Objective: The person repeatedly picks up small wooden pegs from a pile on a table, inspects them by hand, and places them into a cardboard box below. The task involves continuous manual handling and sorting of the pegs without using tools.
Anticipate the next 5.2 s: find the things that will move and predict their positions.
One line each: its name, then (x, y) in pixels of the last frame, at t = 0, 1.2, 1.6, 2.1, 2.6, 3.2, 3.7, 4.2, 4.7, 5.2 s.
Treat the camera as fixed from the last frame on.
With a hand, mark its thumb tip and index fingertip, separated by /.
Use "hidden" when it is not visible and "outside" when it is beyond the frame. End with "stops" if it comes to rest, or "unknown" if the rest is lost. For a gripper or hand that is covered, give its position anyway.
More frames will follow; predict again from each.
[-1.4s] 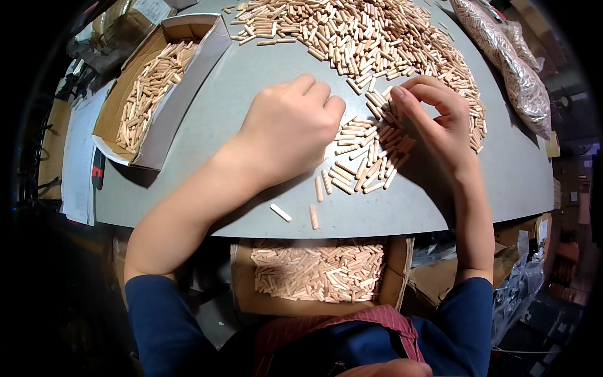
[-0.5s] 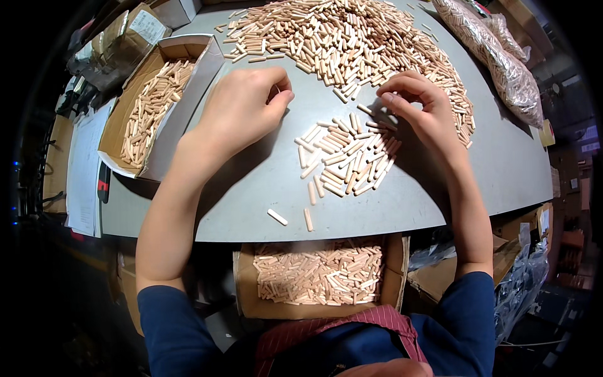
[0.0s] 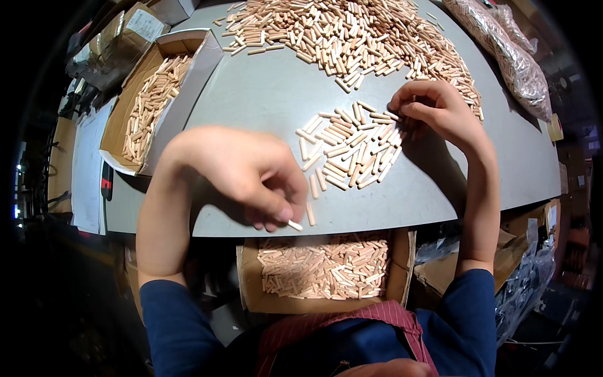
small bunch of wooden pegs: (353, 146) (355, 154) (347, 163) (347, 171) (350, 173) (344, 171) (344, 171) (341, 186) (344, 198) (346, 202)
left hand: (286, 223)/(291, 223) (319, 192)/(328, 199) (313, 126)/(322, 135) (321, 126)/(337, 113) (270, 163)/(266, 173) (316, 114)/(317, 107) (295, 112)/(290, 126) (301, 206)/(316, 200) (329, 170)/(345, 158) (285, 161)/(275, 169)
right hand: (405, 110)/(394, 111) (407, 189)/(392, 186) (390, 143)/(381, 148) (372, 126)/(357, 117) (409, 156)/(390, 160) (388, 117)/(376, 116) (398, 127)/(383, 129) (404, 203)/(385, 199) (380, 166)/(356, 157) (390, 178)/(372, 176)

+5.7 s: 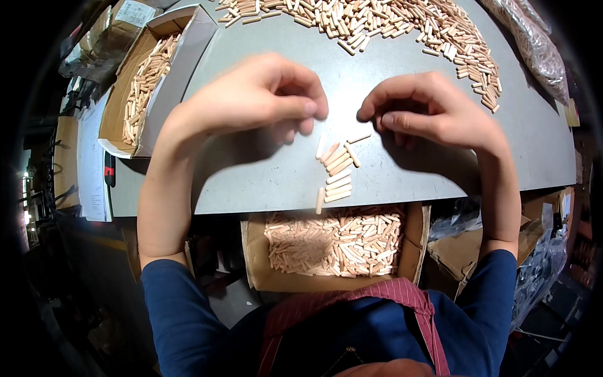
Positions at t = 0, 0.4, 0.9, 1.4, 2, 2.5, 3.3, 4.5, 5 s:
small bunch of wooden pegs: hidden hidden (343, 20) (315, 38) (350, 77) (354, 82) (350, 79) (361, 85) (362, 83)
left hand: (317, 110)/(321, 120) (337, 217)/(347, 223) (304, 45)/(259, 14) (330, 59)/(287, 13) (332, 79)/(301, 25) (326, 64)/(295, 20) (314, 42)/(304, 30) (346, 88)/(344, 40) (339, 91)/(335, 42)
right hand: (387, 125)/(367, 121) (380, 175)/(360, 173) (342, 47)/(345, 4) (332, 55)/(316, 28) (355, 141)/(338, 72) (370, 80)/(363, 45) (360, 43)/(349, 34) (407, 74)/(403, 34) (395, 126)/(394, 116)

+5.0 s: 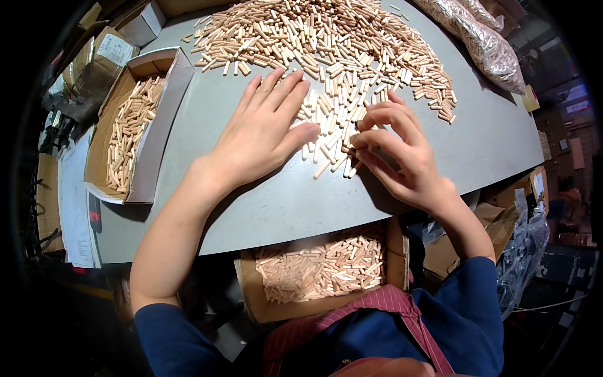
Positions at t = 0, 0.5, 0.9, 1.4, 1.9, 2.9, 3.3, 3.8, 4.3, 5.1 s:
small bunch of wooden pegs: (335, 123) (332, 121) (332, 121) (332, 121) (351, 124) (347, 126) (348, 144) (332, 132) stops
tan wooden peg: hidden hidden (340, 128) (329, 132) (352, 186) (372, 191) stops
left hand: (311, 128)/(304, 81) (323, 127)/(324, 98) (326, 133)/(324, 124) (317, 134)/(310, 130) (323, 135)/(330, 103) (327, 157)/(338, 108) (319, 133)/(337, 106) (264, 81)/(277, 68) (266, 83)/(279, 72) (258, 73)/(254, 57)
right hand: (364, 153)/(363, 145) (362, 144)/(358, 137) (351, 130)/(345, 123) (341, 140)/(336, 134) (364, 199)/(364, 184) (365, 136)/(379, 86) (405, 163)/(395, 123) (406, 158)/(397, 120) (387, 134)/(384, 114) (145, 60)/(153, 32)

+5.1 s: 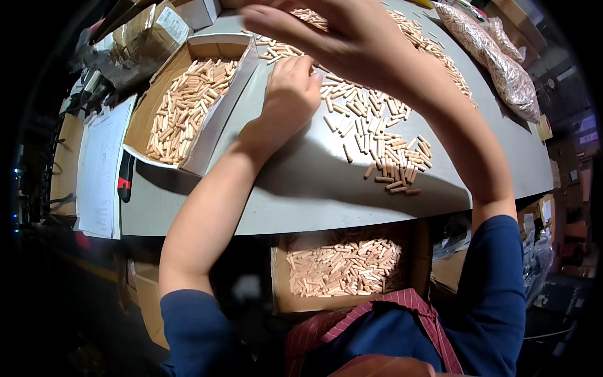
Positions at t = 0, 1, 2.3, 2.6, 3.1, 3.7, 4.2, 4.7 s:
small bunch of wooden pegs: (382, 137) (386, 158) (398, 175) (386, 171) (386, 171) (390, 173) (382, 169) (385, 193)
tan wooden peg: (413, 192) (424, 221) hidden hidden hidden hidden hidden hidden
left hand: (320, 76)/(318, 61) (365, 123)/(348, 77) (402, 169)/(398, 129) (366, 93)/(366, 98) (349, 122)/(343, 140) (361, 210)/(365, 217) (325, 88)/(333, 85) (368, 151)/(384, 141)
right hand: (261, 31)/(260, 10) (481, 154)/(446, 135) (449, 143)/(421, 128) (460, 146)/(431, 132) (464, 160)/(431, 152) (463, 176)/(424, 165) (434, 151)/(421, 134) (427, 172)/(407, 149)

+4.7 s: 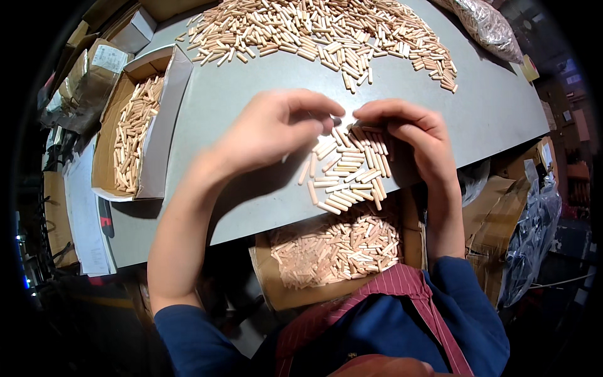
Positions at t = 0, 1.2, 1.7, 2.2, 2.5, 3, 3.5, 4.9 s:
small bunch of wooden pegs: hidden hidden (346, 59) (301, 90) (307, 108) (314, 103) (321, 102) (327, 97)
pale wooden peg: hidden hidden hidden hidden (293, 145) (274, 173) stops
left hand: (318, 126)/(337, 111) (311, 240)/(324, 244) (322, 248)/(344, 244) (260, 61)/(263, 53) (302, 95)/(269, 55) (313, 94)/(266, 46) (327, 120)/(294, 66) (314, 146)/(311, 118)
right hand: (396, 133)/(364, 113) (412, 148)/(389, 157) (326, 35)/(323, 19) (308, 136)/(292, 75) (305, 162)/(288, 97) (315, 90)/(312, 32) (314, 68)/(305, 39) (354, 43)/(340, 34)

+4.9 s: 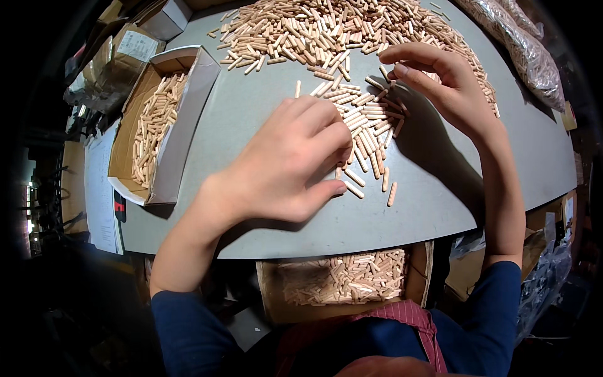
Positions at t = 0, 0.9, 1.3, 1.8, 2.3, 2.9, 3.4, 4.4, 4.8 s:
small bunch of wooden pegs: (360, 130) (345, 137) (345, 137) (345, 137) (345, 137) (345, 137) (345, 137) (352, 195) (352, 196)
left hand: (336, 182)/(338, 153) (317, 134)/(317, 127) (328, 142)/(330, 132) (331, 123)/(330, 119) (340, 128)/(343, 148) (143, 57)/(154, 42) (277, 90)/(282, 86) (301, 129)/(302, 144) (285, 185)/(283, 192)
right hand: (398, 72)/(385, 58) (381, 129)/(370, 125) (359, 130)/(358, 116) (368, 111)/(352, 112) (364, 115)/(349, 109) (409, 80)/(400, 57) (402, 126)/(382, 104) (414, 158)/(390, 144) (425, 174)/(417, 171)

